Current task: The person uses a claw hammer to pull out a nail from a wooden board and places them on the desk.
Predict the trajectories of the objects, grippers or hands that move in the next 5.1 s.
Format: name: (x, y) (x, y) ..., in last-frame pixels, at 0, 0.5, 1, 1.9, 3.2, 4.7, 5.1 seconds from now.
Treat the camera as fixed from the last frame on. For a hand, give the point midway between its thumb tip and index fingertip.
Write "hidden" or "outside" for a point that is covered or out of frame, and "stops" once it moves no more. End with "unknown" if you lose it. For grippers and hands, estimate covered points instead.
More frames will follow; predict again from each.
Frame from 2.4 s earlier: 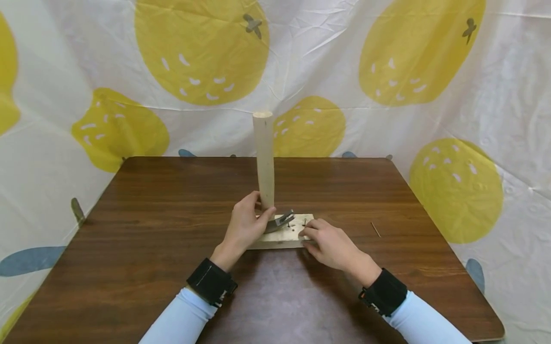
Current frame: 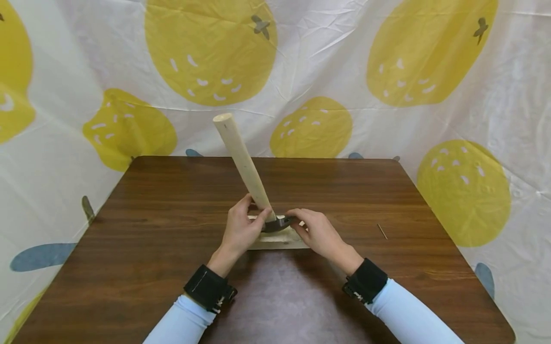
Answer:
claw hammer with wooden handle: (251, 180) (252, 179) (253, 179) (259, 179) (273, 179) (293, 180) (300, 178)
thin metal nail: hidden hidden hidden (321, 212) hidden hidden (383, 234)
left hand: (265, 204) (266, 204) (266, 204) (269, 204) (276, 204) (285, 205) (289, 204)
right hand: (284, 217) (285, 217) (285, 217) (312, 207) (360, 223) (355, 223) (328, 224)

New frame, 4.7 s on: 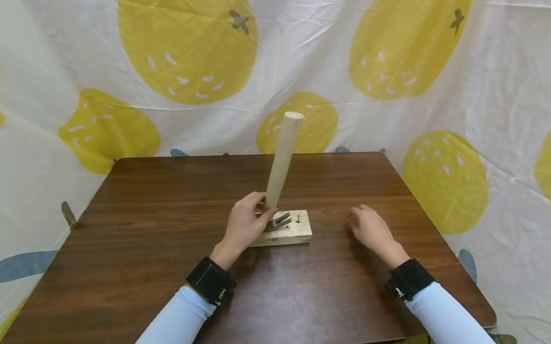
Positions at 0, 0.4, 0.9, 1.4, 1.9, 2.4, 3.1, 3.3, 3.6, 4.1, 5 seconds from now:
claw hammer with wooden handle: (278, 177) (285, 175) (298, 176) (303, 178) (307, 178) (308, 176) (297, 172) (289, 170) (280, 171) (277, 170) (261, 174)
left hand: (271, 202) (275, 201) (281, 199) (288, 197) (290, 197) (293, 196) (289, 197) (285, 197) (281, 197) (279, 196) (271, 193)
right hand: (342, 217) (315, 219) (300, 230) (300, 232) (300, 233) (300, 234) (300, 234) (300, 233) (300, 234) (300, 234) (303, 225)

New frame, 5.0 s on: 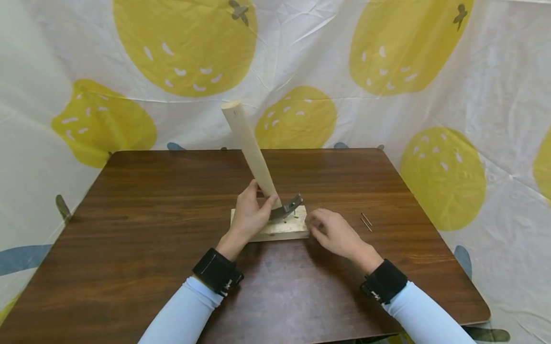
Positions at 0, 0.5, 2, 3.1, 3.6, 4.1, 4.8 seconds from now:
claw hammer with wooden handle: (260, 169) (247, 171) (243, 171) (248, 171) (254, 170) (261, 169) (275, 169)
thin metal nail: (295, 207) (292, 205) (292, 207) (311, 205) (320, 211) (334, 214) (353, 219)
right hand: (301, 221) (292, 201) (284, 195) (306, 200) (313, 207) (328, 214) (345, 216)

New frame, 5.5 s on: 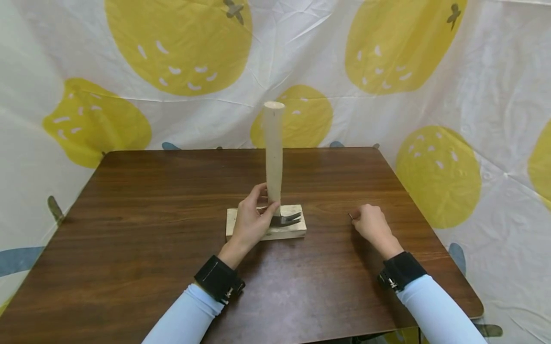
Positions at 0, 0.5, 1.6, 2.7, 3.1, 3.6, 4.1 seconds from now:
claw hammer with wooden handle: (274, 171) (272, 171) (277, 178) (272, 183) (279, 177) (294, 173) (322, 171)
left hand: (273, 193) (271, 193) (275, 198) (271, 204) (268, 202) (259, 203) (254, 208)
right hand: (343, 215) (342, 210) (309, 200) (268, 203) (269, 199) (285, 197) (310, 195)

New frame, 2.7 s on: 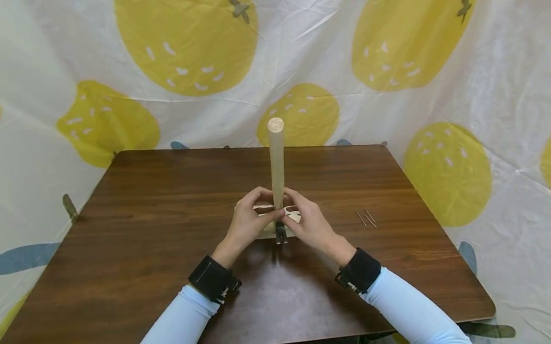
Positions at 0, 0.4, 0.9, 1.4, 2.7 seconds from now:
claw hammer with wooden handle: (278, 182) (285, 175) (300, 172) (328, 169) (324, 198)
left hand: (277, 202) (274, 200) (265, 201) (260, 206) (253, 208)
right hand: (274, 201) (275, 197) (291, 195) (316, 193) (320, 212)

